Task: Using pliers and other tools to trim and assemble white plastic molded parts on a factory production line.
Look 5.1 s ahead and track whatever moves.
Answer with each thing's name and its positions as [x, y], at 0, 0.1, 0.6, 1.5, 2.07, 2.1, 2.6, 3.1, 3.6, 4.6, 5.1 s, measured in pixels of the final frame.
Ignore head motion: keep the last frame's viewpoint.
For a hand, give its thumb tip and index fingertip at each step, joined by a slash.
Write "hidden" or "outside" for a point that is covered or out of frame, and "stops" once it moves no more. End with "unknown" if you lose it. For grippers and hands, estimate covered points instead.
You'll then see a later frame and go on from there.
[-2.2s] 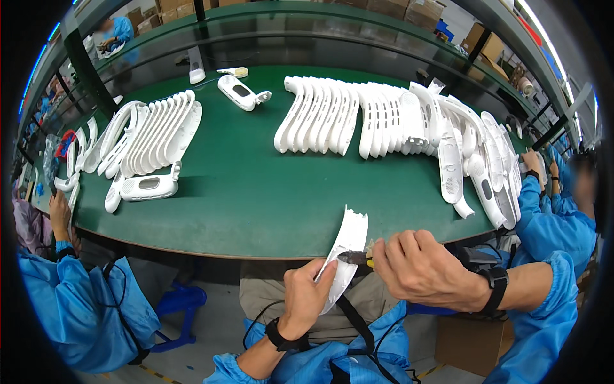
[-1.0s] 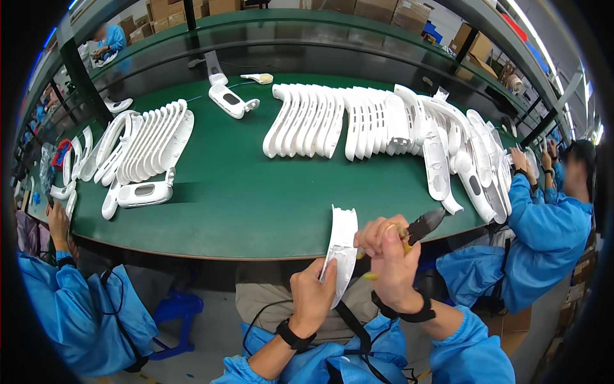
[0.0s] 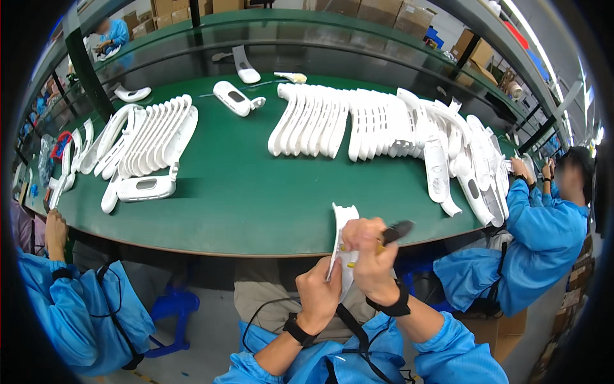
white curved plastic shell with speaker grille: [342, 252] [330, 254] [307, 255] stops
yellow-handled side cutters: [386, 238] [414, 245] [347, 266] [343, 265] [338, 260] stops
left hand: [336, 261]/[334, 265] [328, 261]/[329, 265] [315, 266]/[309, 259] [315, 268]/[312, 256] stops
right hand: [368, 234]/[363, 243] [381, 244]/[380, 243] [351, 278]/[361, 258] [363, 273]/[364, 258] [366, 271]/[363, 251] [365, 271]/[363, 251] [365, 269]/[366, 255] [368, 258]/[371, 252] stops

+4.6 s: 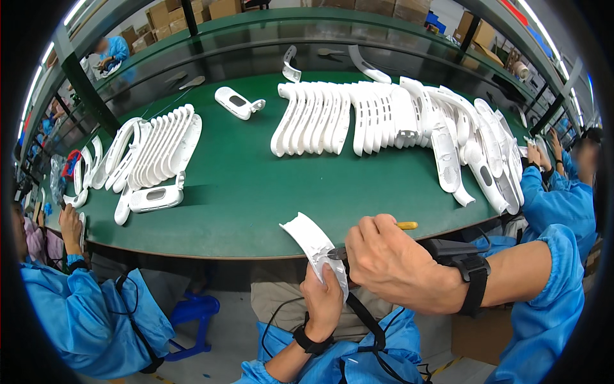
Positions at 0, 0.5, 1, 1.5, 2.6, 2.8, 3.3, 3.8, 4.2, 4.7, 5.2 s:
yellow-handled side cutters: [343, 253] [343, 255] [349, 258] [346, 259] [352, 258] [351, 256] [345, 253] [348, 250] [348, 252] [347, 254] [357, 263]
right hand: [378, 257]/[385, 249] [377, 257]/[383, 250] [376, 270]/[378, 261] [354, 265]/[376, 265] [377, 268]/[379, 254] [376, 265]/[382, 258] [377, 259]/[383, 252] [384, 251]/[390, 247] unknown

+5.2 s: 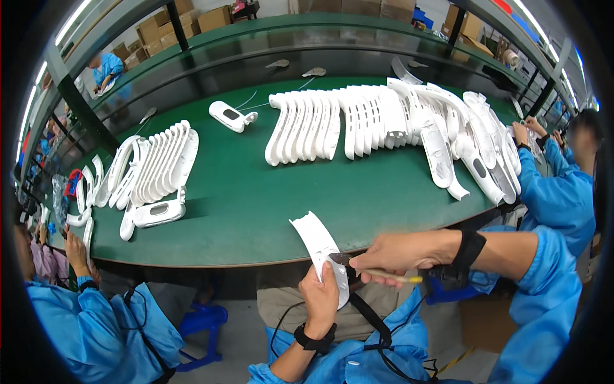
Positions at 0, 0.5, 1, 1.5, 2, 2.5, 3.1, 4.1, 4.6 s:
white curved plastic shell with speaker grille: [323, 254] [324, 253] [318, 249] [318, 256] [317, 268] [357, 277] [338, 262] [342, 264] [342, 265]
yellow-handled side cutters: [355, 263] [384, 234] [364, 232] [353, 226] [381, 236] [379, 242] [370, 243] [362, 249] [362, 249]
left hand: [327, 262]/[334, 265] [328, 258]/[334, 258] [333, 260]/[335, 258] [330, 262]/[330, 261] [310, 259]/[314, 240] [330, 275]/[318, 251] [335, 262]/[340, 269] stops
right hand: [354, 266]/[376, 283] [366, 233]/[357, 244] [342, 233]/[338, 242] [335, 235]/[331, 236] [361, 257]/[362, 245] [376, 261]/[371, 254] [387, 248]/[384, 233] [382, 251]/[388, 231] [384, 248]/[392, 232]

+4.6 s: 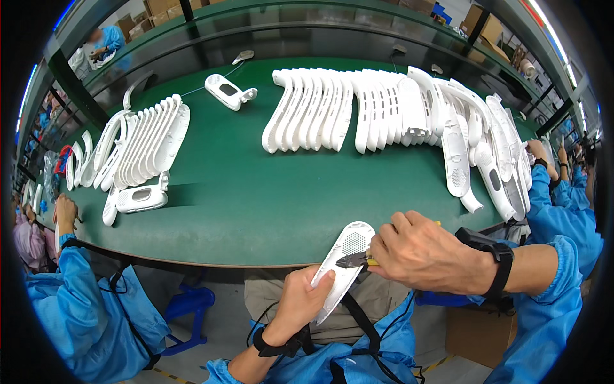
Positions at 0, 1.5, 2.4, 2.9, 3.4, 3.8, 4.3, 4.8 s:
white curved plastic shell with speaker grille: [340, 270] [339, 277] [341, 281] [339, 282] [327, 260] stops
yellow-handled side cutters: [365, 259] [370, 246] [369, 243] [357, 253] [365, 263] [360, 259] [357, 255] [355, 258]
left hand: [333, 272]/[337, 277] [333, 270]/[334, 276] [333, 273]/[336, 280] [335, 271]/[335, 276] [332, 272]/[334, 263] [335, 272]/[331, 266] [336, 273]/[329, 272] [335, 273]/[328, 272]
right hand: [388, 260]/[400, 244] [338, 246]/[339, 257] [328, 242]/[348, 260] [322, 251]/[339, 264] [375, 275]/[378, 252] [385, 271]/[385, 252] [389, 260]/[392, 252] [387, 262]/[387, 250]

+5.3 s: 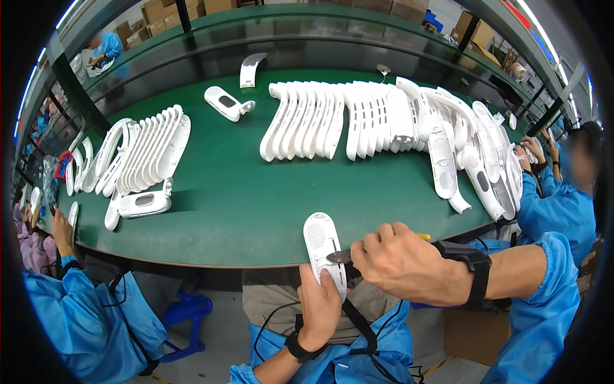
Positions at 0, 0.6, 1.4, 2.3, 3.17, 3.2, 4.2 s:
white curved plastic shell with speaker grille: [325, 257] [323, 257] [322, 256] [321, 259] [309, 43] [301, 29] hidden
yellow-handled side cutters: [349, 256] [348, 261] [332, 217] [322, 191] [390, 208] [390, 208] outside
white curved plastic shell with speaker grille: [249, 68] [249, 68] [249, 68] [249, 68] [249, 68] [249, 68] [294, 64]
left hand: [326, 269]/[322, 268] [326, 267]/[324, 264] [325, 264]/[329, 261] [323, 268]/[321, 252] [298, 42]/[286, 44] [313, 44]/[299, 46] [277, 128]/[252, 66]
right hand: [374, 263]/[383, 254] [352, 266]/[374, 274] [316, 225]/[321, 232] [318, 191]/[318, 200] [386, 213]/[399, 196] [387, 213]/[399, 198] outside

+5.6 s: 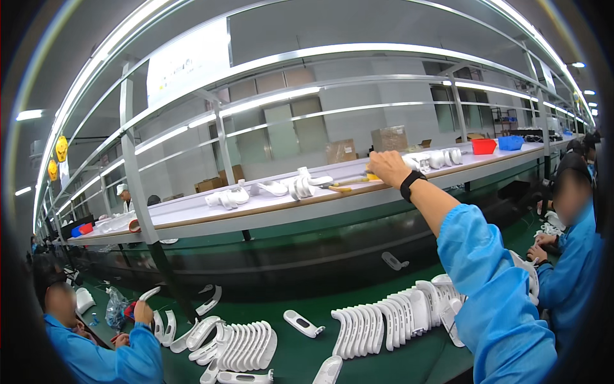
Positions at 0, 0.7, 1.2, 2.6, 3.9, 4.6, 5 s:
yellow and black needle-nose pliers: [361, 179] [446, 342] [447, 347] [418, 373] outside outside outside
white curved plastic shell with speaker grille: [327, 372] [368, 382] outside [373, 284] stops
white plastic shell with dark oval panel: [302, 323] [302, 323] [302, 323] [289, 327] outside outside outside
left hand: outside outside outside [299, 318]/[309, 302] outside outside outside
right hand: [370, 164]/[377, 164] [455, 342]/[440, 352] [456, 355]/[454, 369] [416, 377]/[421, 369] outside outside outside/[423, 380]

